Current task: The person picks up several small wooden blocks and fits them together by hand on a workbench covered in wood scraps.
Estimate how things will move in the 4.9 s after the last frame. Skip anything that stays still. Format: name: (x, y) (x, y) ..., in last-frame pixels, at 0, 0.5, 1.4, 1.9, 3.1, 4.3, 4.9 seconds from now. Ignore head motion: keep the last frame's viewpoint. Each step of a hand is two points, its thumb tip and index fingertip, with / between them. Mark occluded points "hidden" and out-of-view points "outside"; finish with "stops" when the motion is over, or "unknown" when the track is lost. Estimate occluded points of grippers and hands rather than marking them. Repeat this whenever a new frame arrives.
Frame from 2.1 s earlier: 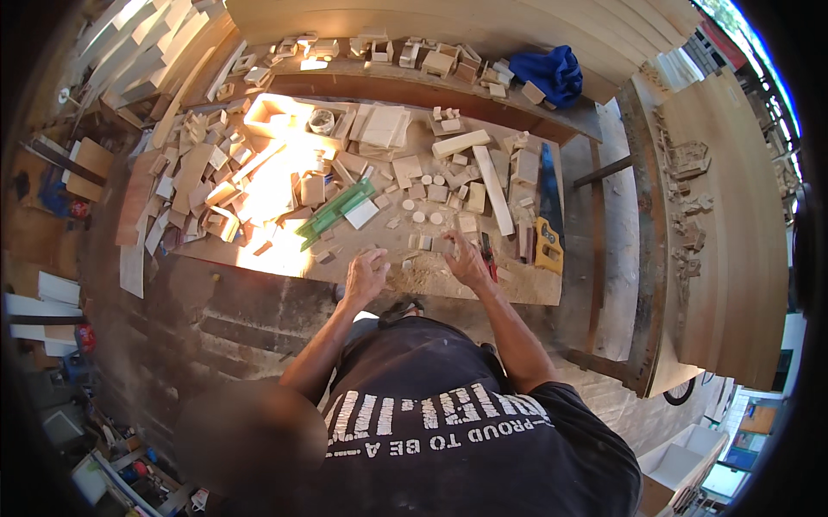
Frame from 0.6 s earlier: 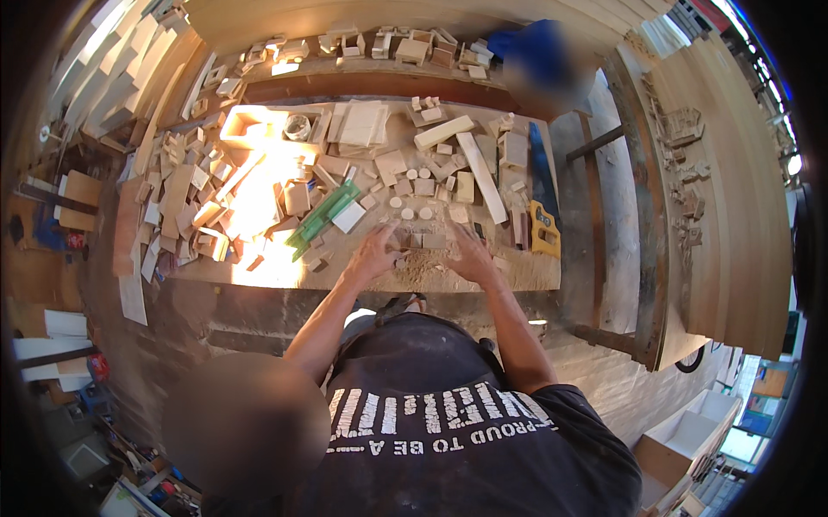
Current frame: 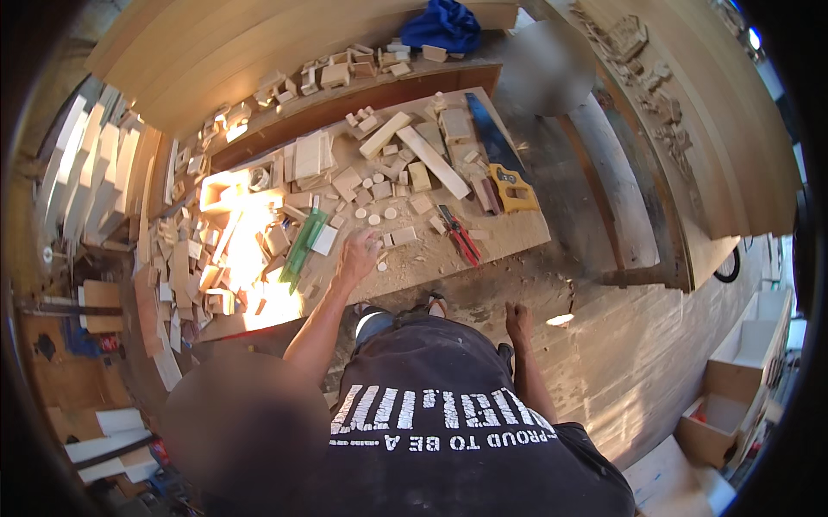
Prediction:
wooden toy car body: (397, 238) (400, 229) (352, 234) (324, 242) (334, 235) (362, 248) (352, 242)
left hand: (380, 244)/(375, 233) (403, 239)/(403, 220) (350, 230)/(352, 216) (322, 237)/(320, 226) (342, 229)/(334, 216) (362, 257)/(360, 239) (360, 232)/(355, 225)
right hand: (505, 307)/(511, 313) (489, 382)/(493, 382) (418, 242)/(422, 241) (383, 219)/(380, 205) (349, 237)/(345, 217) (439, 278)/(443, 267) (403, 254)/(405, 246)

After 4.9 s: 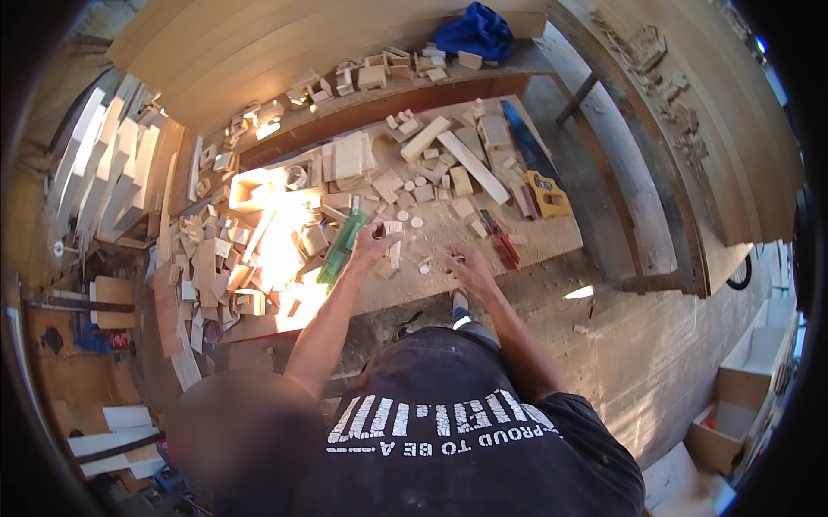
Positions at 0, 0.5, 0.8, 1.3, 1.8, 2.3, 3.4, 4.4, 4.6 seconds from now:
wooden toy car body: (392, 246) (382, 226) (384, 212) (393, 195) (396, 193) (399, 193) (410, 215) (411, 189) (412, 188)
left hand: (400, 236)/(393, 228) (379, 218)/(382, 209) (384, 212)/(378, 193) (394, 209)/(386, 179) (395, 204)/(390, 175) (395, 196)/(388, 174) (413, 193)/(408, 195) (401, 212)/(380, 196) (402, 213)/(380, 196)
right hand: (445, 258)/(444, 250) (403, 219)/(400, 216) (399, 213)/(400, 205) (406, 204)/(411, 186) (409, 202)/(416, 181) (415, 196)/(416, 184) (423, 193)/(409, 185) (435, 186)/(426, 169) (436, 186)/(427, 167)

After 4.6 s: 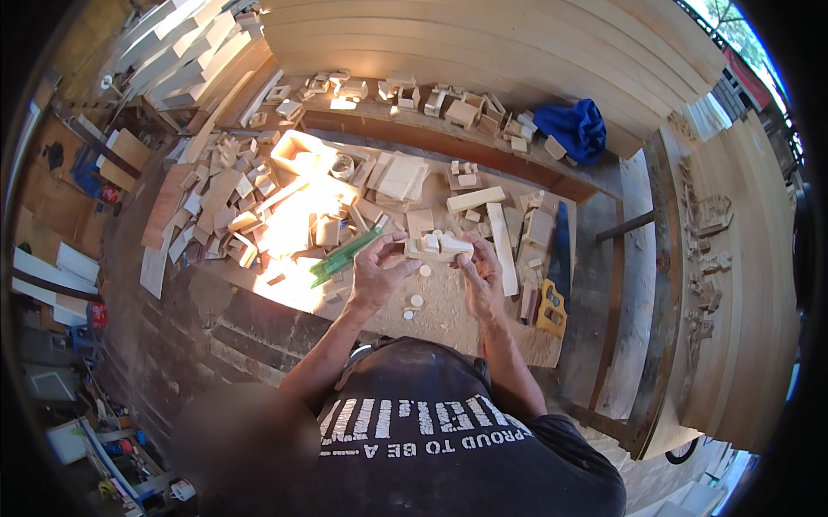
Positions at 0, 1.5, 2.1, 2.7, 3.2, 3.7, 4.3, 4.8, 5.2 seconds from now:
wooden toy car body: (439, 247) (438, 255) (432, 256) (420, 269) (419, 267) (425, 262) stops
left hand: (417, 264)/(407, 237) (419, 278)/(417, 247) (411, 274)/(406, 242) (407, 279)/(407, 254) (406, 278)/(407, 252) (405, 275)/(406, 248) (403, 267)/(408, 254) (410, 276)/(411, 260) (407, 279)/(408, 253)
right hand: (461, 258)/(463, 236) (464, 254)/(460, 237) (451, 277)/(459, 241) (442, 289)/(445, 271) (441, 289)/(441, 270) (443, 282)/(450, 243) (459, 267)/(448, 252) (444, 276)/(447, 257) (445, 283)/(454, 245)

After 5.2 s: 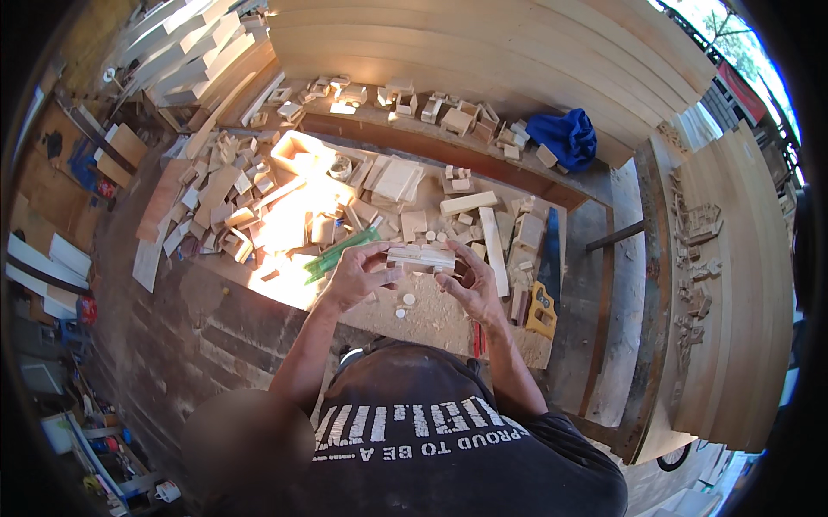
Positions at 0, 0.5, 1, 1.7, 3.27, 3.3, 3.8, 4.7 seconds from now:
wooden toy car body: (420, 258) (419, 243) (417, 236) (417, 263) (416, 285) stops
left hand: (401, 272)/(403, 248) (397, 270)/(393, 241) (396, 265)/(390, 234) (401, 279)/(402, 252) (397, 291)/(409, 271) (397, 292)/(409, 271) (372, 292)/(371, 269) (376, 297)/(375, 286)
right hand: (439, 277)/(448, 242) (435, 265)/(458, 244) (449, 257)/(462, 227) (436, 279)/(444, 257) (427, 300)/(424, 277) (426, 300)/(424, 277) (420, 296)/(424, 281) (423, 297)/(428, 275)

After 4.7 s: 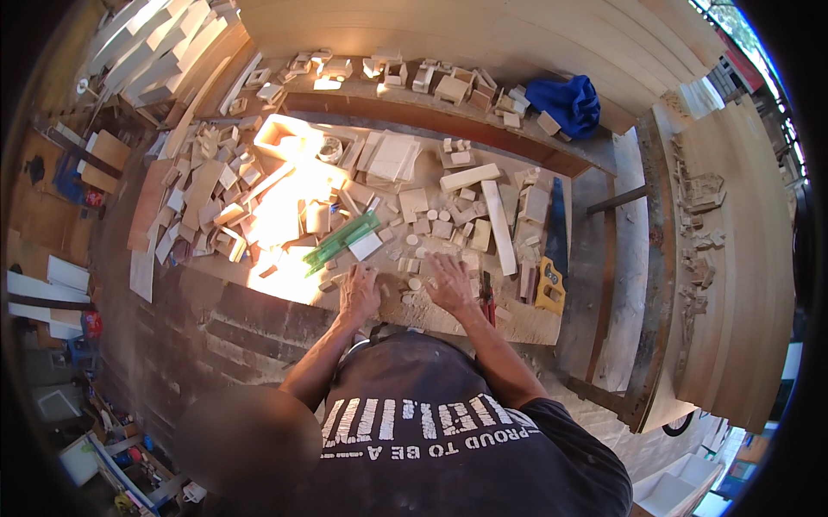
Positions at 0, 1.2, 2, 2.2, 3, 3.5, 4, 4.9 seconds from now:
wooden toy car body: (417, 266) (448, 273) (448, 273) (448, 273) (448, 273) (448, 273) (448, 273) (453, 252)
bunch of round wooden wheels: hidden hidden hidden hidden (384, 298) (371, 313) (420, 322) (502, 261)
left hand: (380, 283)/(378, 272) (411, 251)/(412, 248) (420, 262)/(419, 259) (409, 264)/(406, 262) (384, 295)/(391, 296) (370, 300)/(378, 303) (405, 288)/(409, 274) (447, 264)/(447, 250)
right hand: (428, 280)/(431, 257) (454, 234)/(451, 222) (436, 226)/(436, 216) (433, 224)/(433, 218) (385, 301)/(390, 291) (360, 317)/(370, 300) (413, 321)/(419, 314) (489, 268)/(491, 262)

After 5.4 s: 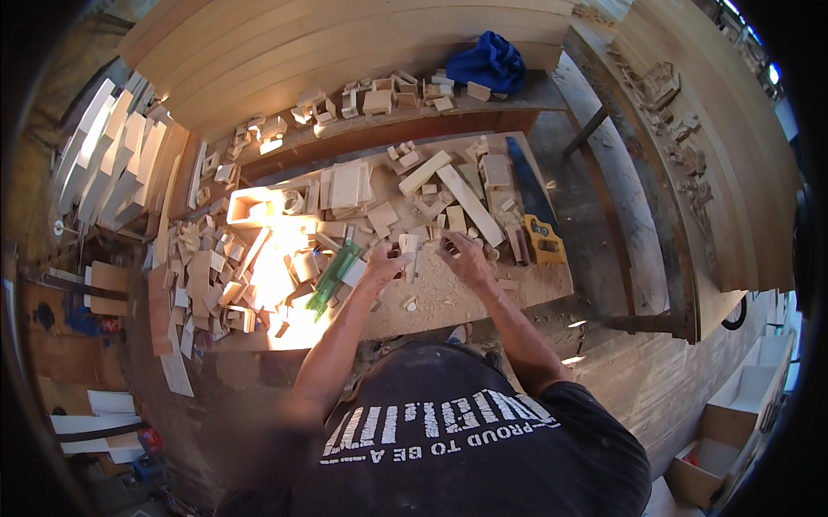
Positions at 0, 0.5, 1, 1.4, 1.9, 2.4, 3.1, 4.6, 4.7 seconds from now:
wooden toy car body: (408, 253) (406, 259) (403, 264) (400, 263) (394, 266) (390, 268) (391, 271) (401, 271) (406, 270)
left hand: (414, 255)/(409, 247) (411, 261)/(408, 255) (409, 267)/(407, 259) (407, 266)/(404, 258) (398, 267)/(397, 258) (395, 267)/(395, 258) (392, 266)/(395, 261) (405, 262)/(407, 263) (408, 263)/(411, 261)
right hand: (440, 252)/(444, 235) (425, 264)/(423, 248) (422, 269)/(419, 252) (418, 268)/(419, 255) (412, 272)/(412, 257) (408, 274)/(409, 261) (418, 276)/(420, 258) (457, 294)/(464, 285) (462, 298)/(468, 290)

